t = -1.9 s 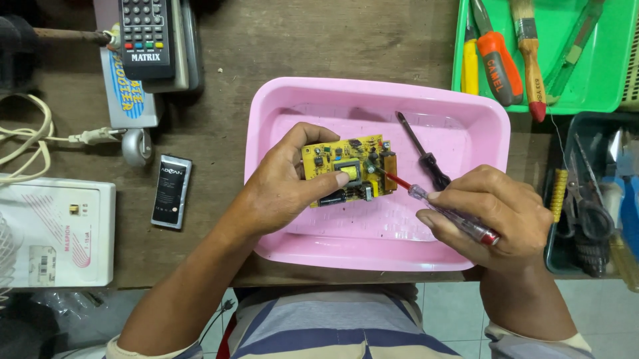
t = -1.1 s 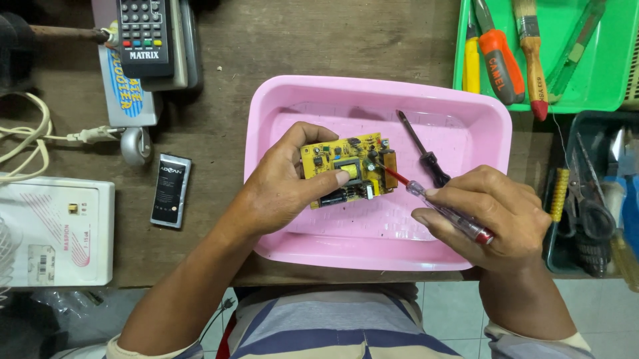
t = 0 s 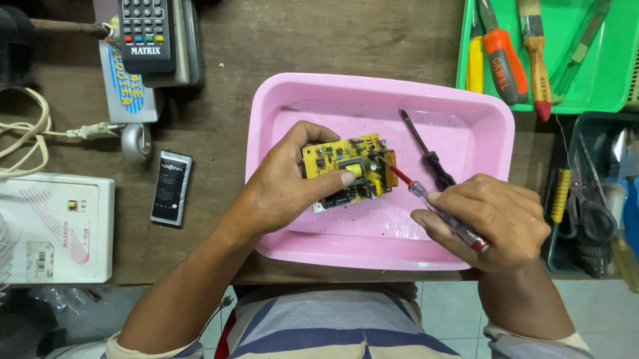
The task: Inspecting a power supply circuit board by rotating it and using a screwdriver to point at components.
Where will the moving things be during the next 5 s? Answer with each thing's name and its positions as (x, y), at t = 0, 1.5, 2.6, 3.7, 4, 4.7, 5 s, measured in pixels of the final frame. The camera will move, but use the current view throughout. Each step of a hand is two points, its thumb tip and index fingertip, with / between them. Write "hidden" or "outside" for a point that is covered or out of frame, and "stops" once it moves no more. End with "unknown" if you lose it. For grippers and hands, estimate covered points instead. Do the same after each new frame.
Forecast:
yellow power supply circuit board: (349, 171) (348, 168) (349, 166) (357, 177) (359, 178) (365, 175) (366, 173)
red tester screwdriver with clear handle: (431, 202) (419, 207) (454, 187) (410, 142) (411, 135) stops
left hand: (350, 175)/(336, 147) (350, 183)/(333, 150) (346, 186)/(337, 150) (351, 191)/(338, 146) (351, 191)/(339, 149) (317, 139)/(334, 153) (315, 143)/(337, 149)
right hand: (412, 206)/(437, 200) (399, 214)/(423, 204) (455, 192)/(472, 182) (381, 227)/(398, 151) (382, 217)/(401, 143) (384, 213)/(404, 139) (383, 214)/(404, 138)

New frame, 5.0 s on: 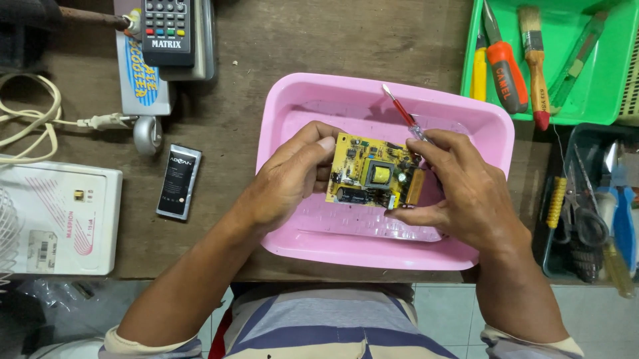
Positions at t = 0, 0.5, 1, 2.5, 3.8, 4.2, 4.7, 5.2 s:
yellow power supply circuit board: (375, 173) (378, 172) (384, 167) (385, 164) (393, 162) (390, 159) (388, 155) (384, 154)
red tester screwdriver with clear handle: (419, 135) (423, 134) (433, 131) (437, 127) (441, 123) (437, 123) (443, 122) (454, 118)
left hand: (329, 141)/(348, 148) (339, 150)/(352, 147) (346, 164)/(356, 134) outside/(133, 247) (355, 144)/(377, 140) (356, 139)/(374, 137) (353, 137)/(373, 131) (352, 136)/(372, 130)
right hand: (389, 214)/(413, 140) (390, 210)/(420, 142) (392, 202)/(429, 137) (391, 201)/(433, 135) (399, 201)/(439, 135) (399, 205)/(433, 129) (405, 214)/(438, 124) (416, 206)/(450, 122)

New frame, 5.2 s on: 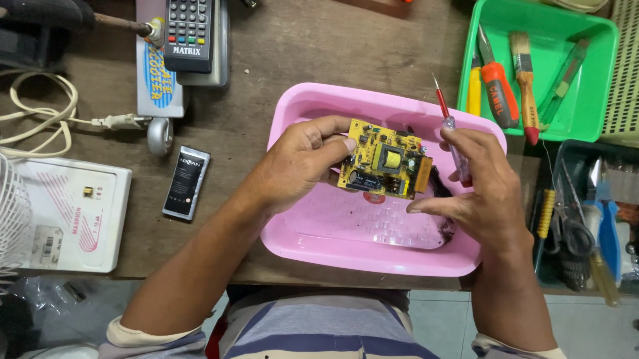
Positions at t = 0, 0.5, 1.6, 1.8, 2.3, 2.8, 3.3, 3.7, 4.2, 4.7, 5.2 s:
yellow power supply circuit board: (384, 160) (385, 156) (395, 174) (396, 175) (395, 177) (394, 177) (394, 177) (390, 171) (389, 159) stops
red tester screwdriver with clear handle: (450, 129) (463, 140) (445, 142) (440, 143) (435, 146) (434, 147) (433, 146) (445, 142) (449, 134) (442, 126) (439, 133)
left hand: (355, 141)/(374, 137) (356, 143)/(372, 134) (373, 164)/(398, 155) (375, 165)/(400, 159) (375, 167)/(399, 157) (374, 168)/(397, 158) (375, 168)/(398, 160) (364, 155)/(385, 144) (357, 143)/(374, 135) (356, 140)/(371, 130) (354, 141)/(369, 120)
right hand: (413, 211)/(446, 132) (448, 168)/(460, 146) (418, 184)/(438, 154) (417, 182)/(433, 156) (423, 178)/(428, 158) (424, 177)/(427, 159) (423, 177)/(426, 158) (432, 177)/(436, 150) (418, 199)/(441, 141) (398, 214)/(436, 132) (403, 207)/(430, 136)

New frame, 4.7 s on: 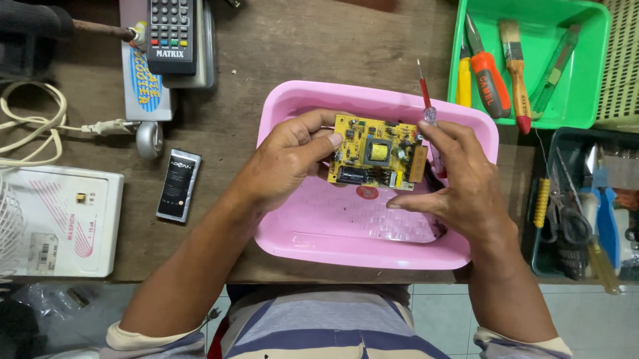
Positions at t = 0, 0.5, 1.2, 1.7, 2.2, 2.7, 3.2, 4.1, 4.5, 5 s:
yellow power supply circuit board: (377, 152) (377, 155) (388, 155) (388, 157) (386, 159) (378, 152) (370, 136) (364, 134) stops
red tester screwdriver with clear handle: (430, 119) (427, 125) (421, 128) (418, 128) (418, 132) (420, 134) (445, 137) (475, 181) (462, 194) (448, 197)
left hand: (342, 136)/(359, 126) (341, 137)/(357, 116) (358, 181)/(362, 117) (367, 182)/(360, 131) (371, 183)/(366, 127) (360, 164)/(353, 122) (349, 139)/(345, 110) (353, 144)/(340, 106) stops
right hand: (391, 209)/(425, 125) (395, 202)/(418, 129) (404, 192)/(416, 135) (414, 196)/(413, 139) (414, 198)/(413, 146) (421, 209)/(415, 142) (416, 167)/(440, 135) (478, 200)/(488, 175) (469, 210)/(475, 188) (448, 206)/(459, 195)

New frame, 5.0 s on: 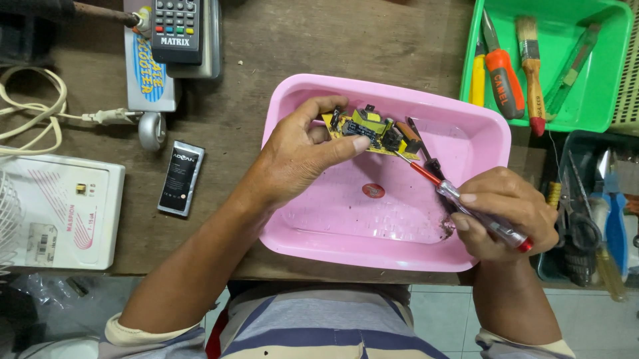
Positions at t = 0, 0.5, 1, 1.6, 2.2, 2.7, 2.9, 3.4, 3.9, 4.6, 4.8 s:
yellow power supply circuit board: (370, 133) (369, 133) (368, 133) (375, 134) (385, 140) (386, 135) (389, 135) (380, 139) stops
red tester screwdriver with clear handle: (459, 199) (451, 200) (450, 198) (520, 164) (469, 137) (473, 142) (479, 144) (472, 155) (468, 156) (468, 154) (467, 144)
left hand: (364, 142)/(348, 103) (365, 143)/(347, 102) (364, 143)/(345, 102) (364, 144)/(352, 101) (366, 161)/(361, 98) (368, 169)/(369, 89) (371, 177)/(373, 87) (364, 153)/(367, 87) (361, 150)/(369, 93) stops
right hand: (459, 209)/(471, 198) (448, 204)/(459, 194) (447, 202)/(457, 191) (522, 155)/(498, 154) (447, 133)/(440, 110) (441, 140)/(437, 114) (440, 140)/(444, 116) (433, 154)/(435, 128) (429, 156)/(432, 131) (430, 156)/(436, 131) (432, 151)/(441, 130)

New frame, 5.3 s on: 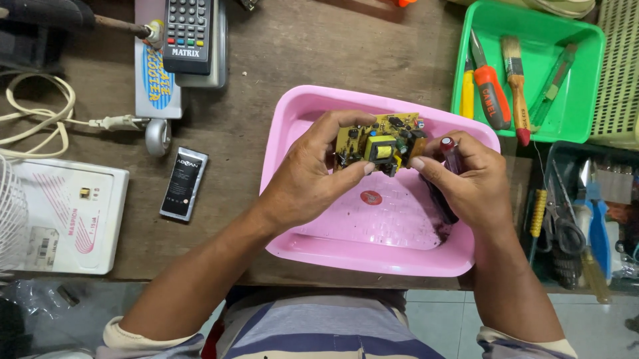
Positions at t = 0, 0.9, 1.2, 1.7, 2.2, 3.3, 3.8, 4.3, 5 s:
yellow power supply circuit board: (380, 143) (377, 142) (371, 139) (374, 153) (369, 152) (357, 161) stops
red tester screwdriver with clear handle: (451, 156) (442, 172) (461, 162) (456, 169) (444, 181) (449, 167) (443, 167) (441, 164) (440, 158)
left hand: (372, 165)/(374, 122) (369, 162)/(370, 118) (364, 156)/(363, 108) (360, 156)/(358, 103) (356, 148)/(349, 101) (357, 159)/(360, 113) (352, 160)/(357, 113) stops
right hand: (415, 160)/(428, 154) (411, 166)/(411, 153) (431, 152)/(431, 147) (429, 161)/(430, 141) (411, 181)/(416, 156) (475, 159)/(456, 158) (458, 155)/(450, 158) (454, 149)/(444, 156) (451, 142)/(442, 152)

